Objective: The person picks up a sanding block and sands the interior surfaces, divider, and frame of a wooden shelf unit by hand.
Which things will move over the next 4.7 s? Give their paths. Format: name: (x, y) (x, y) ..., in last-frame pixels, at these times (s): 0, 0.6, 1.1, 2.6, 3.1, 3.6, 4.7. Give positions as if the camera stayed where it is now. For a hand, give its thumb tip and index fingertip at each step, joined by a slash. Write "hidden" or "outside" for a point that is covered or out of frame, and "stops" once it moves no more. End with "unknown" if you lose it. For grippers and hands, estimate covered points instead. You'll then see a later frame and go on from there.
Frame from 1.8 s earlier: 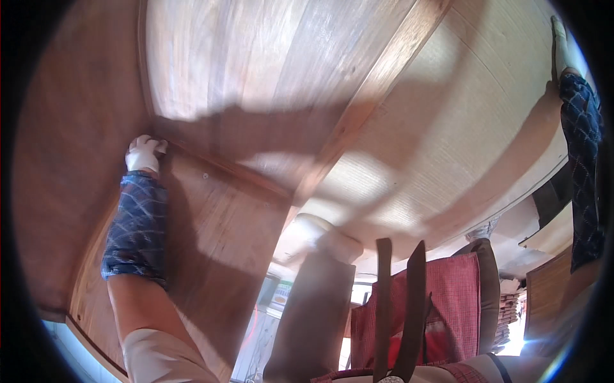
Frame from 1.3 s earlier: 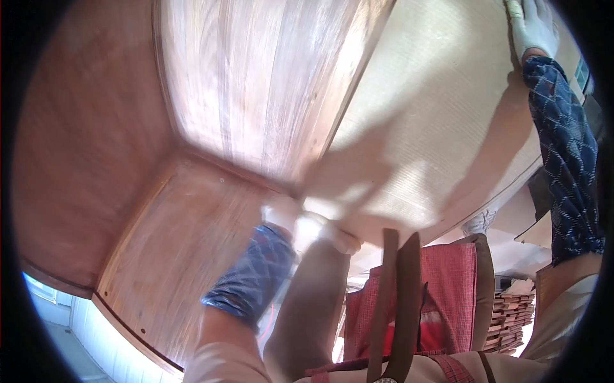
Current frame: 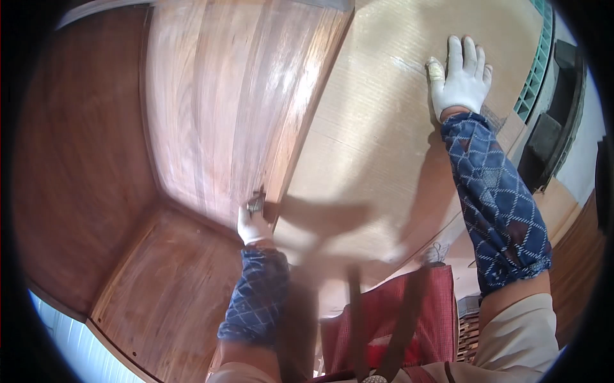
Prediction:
green sanding block with sandpaper: (256, 202) (264, 186) (283, 124) outside hidden hidden hidden
left hand: (256, 204)/(257, 196) (262, 194)/(265, 185) (273, 123)/(277, 116) outside unknown
right hand: (433, 58)/(454, 35) (444, 52)/(463, 29) (434, 58)/(456, 37) outside unknown

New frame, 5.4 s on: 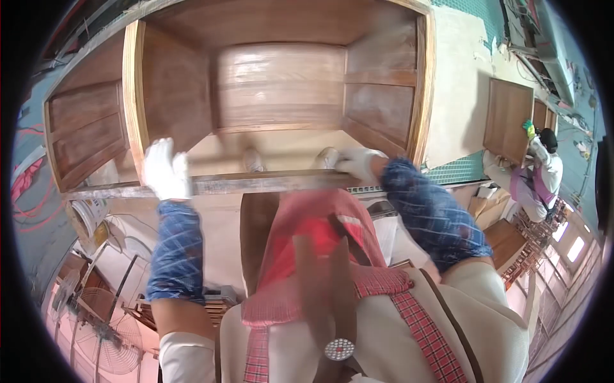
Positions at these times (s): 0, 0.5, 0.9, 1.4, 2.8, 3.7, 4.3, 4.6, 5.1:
green sanding block with sandpaper: (342, 162) (351, 162) (358, 162) (366, 162) hidden (354, 67) (375, 37) (383, 28) (415, 31)
left hand: (183, 154)/(169, 140) (153, 157)/(143, 153) (148, 161)/(143, 156) (143, 157)/(140, 157) (209, 147)/(204, 144) (357, 64)/(351, 59) (375, 33)/(379, 34) (380, 31)/(380, 28) (412, 32)/(414, 23)
right hand: (335, 172)/(329, 167) (192, 181)/(186, 179) (180, 182)/(181, 179) (361, 168)/(355, 163) (407, 154)/(405, 151) (424, 75)/(426, 49) (421, 8)/outside (424, 9)/(424, 2) (425, 6)/(424, 5)

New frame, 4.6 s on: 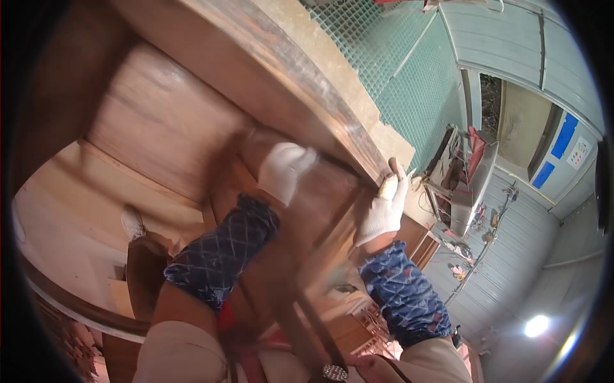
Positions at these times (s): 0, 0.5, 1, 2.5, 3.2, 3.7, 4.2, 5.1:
green sanding block with sandpaper: (312, 157) (350, 190) (289, 150) (343, 190) (307, 234) (304, 233) (294, 221) (343, 211)
left hand: (305, 159)/(308, 156) (345, 187)/(356, 178) (286, 145)/(284, 142) (344, 195)/(347, 188) (305, 231)/(303, 228) (295, 228)/(296, 227) (286, 218)/(292, 220) (355, 202)/(368, 186)
right hand: (386, 175)/(391, 159) (392, 175)/(388, 163) (407, 185)/(397, 171) (382, 172)/(381, 159) (381, 170)/(382, 152) (378, 167)/(380, 150) (383, 167)/(383, 151) (384, 266)/(398, 220)

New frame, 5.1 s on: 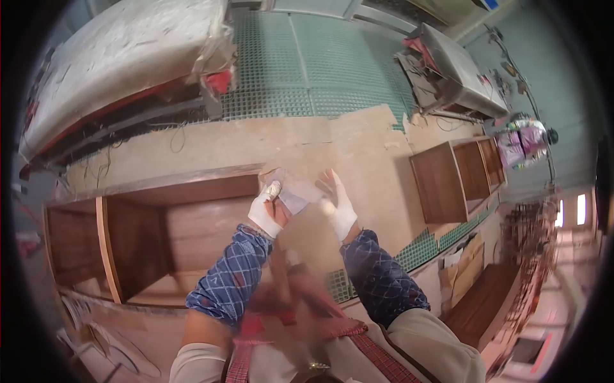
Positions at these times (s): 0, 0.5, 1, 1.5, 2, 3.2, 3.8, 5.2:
green sanding block with sandpaper: (281, 191) (365, 195) (411, 205) (376, 227) (398, 210) (397, 109) (394, 56) (366, 162)
left hand: (278, 184)/(285, 173) (368, 195)/(369, 184) (408, 213)/(413, 205) (373, 230)/(373, 221) (389, 211)/(387, 199) (393, 112)/(394, 106) (386, 52)/(384, 45) (369, 158)/(359, 155)
right hand: (320, 197)/(329, 171) (388, 206)/(387, 197) (414, 218)/(420, 210) (386, 227)/(386, 221) (415, 222)/(413, 209) (409, 116)/(408, 113) (406, 52)/(403, 51) (383, 146)/(346, 161)

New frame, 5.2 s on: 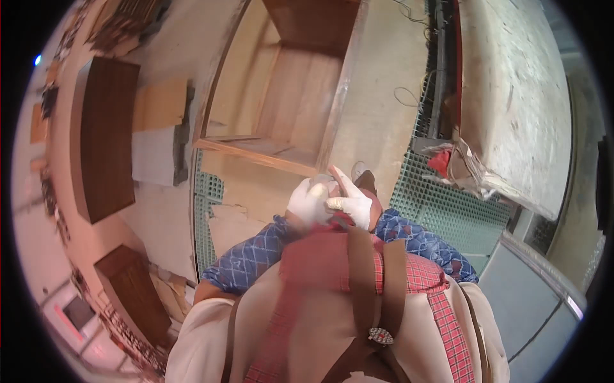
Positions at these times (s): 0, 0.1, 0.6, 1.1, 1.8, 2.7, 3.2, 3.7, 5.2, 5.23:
green sanding block with sandpaper: (323, 184) (321, 181) (284, 161) (247, 144) (199, 123) (250, 105) (239, 75) (253, 19) outside outside
left hand: (325, 186)/(332, 182) (335, 186)/(334, 184) (276, 160)/(280, 160) (253, 162)/(259, 159) (198, 127)/(199, 123) (205, 119)/(203, 110) (197, 113)/(197, 112) (208, 80)/(208, 81) (212, 80)/(212, 85) (212, 79)/(213, 84)
right hand: (331, 203)/(332, 172) (331, 193)/(326, 166) (333, 86)/(334, 70) (324, 69)/(332, 56) (331, 74)/(333, 64) (237, 114)/(238, 111) (219, 95)/(219, 96) (246, 16)/(250, 16) outside outside

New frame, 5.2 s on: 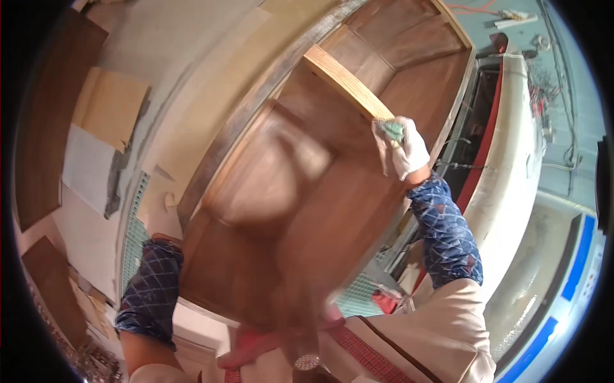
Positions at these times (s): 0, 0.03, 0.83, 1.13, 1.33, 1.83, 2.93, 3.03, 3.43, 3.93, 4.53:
green sanding block with sandpaper: (390, 131) (390, 135) (368, 112) (422, 157) (379, 215) (331, 269) (321, 181) (315, 140) (358, 107) (350, 94) (296, 75)
left hand: (170, 195)/(169, 196) (170, 194)/(170, 195) (166, 200)/(166, 197) (166, 190)/(164, 187) (165, 179)/(163, 178) (171, 208)/(163, 200) (327, 184)/(318, 176) (322, 140)/(316, 134) (361, 110)/(360, 107) (349, 98)/(348, 95) (297, 82)/(293, 73)
right hand: (369, 138)/(372, 126) (384, 142)/(389, 129) (360, 118)/(371, 92) (419, 153)/(424, 153) (376, 211)/(381, 210) (337, 273)/(333, 269) (414, 148)/(419, 130) (408, 136)/(409, 119) (414, 140)/(411, 133) (420, 141)/(421, 139) outside

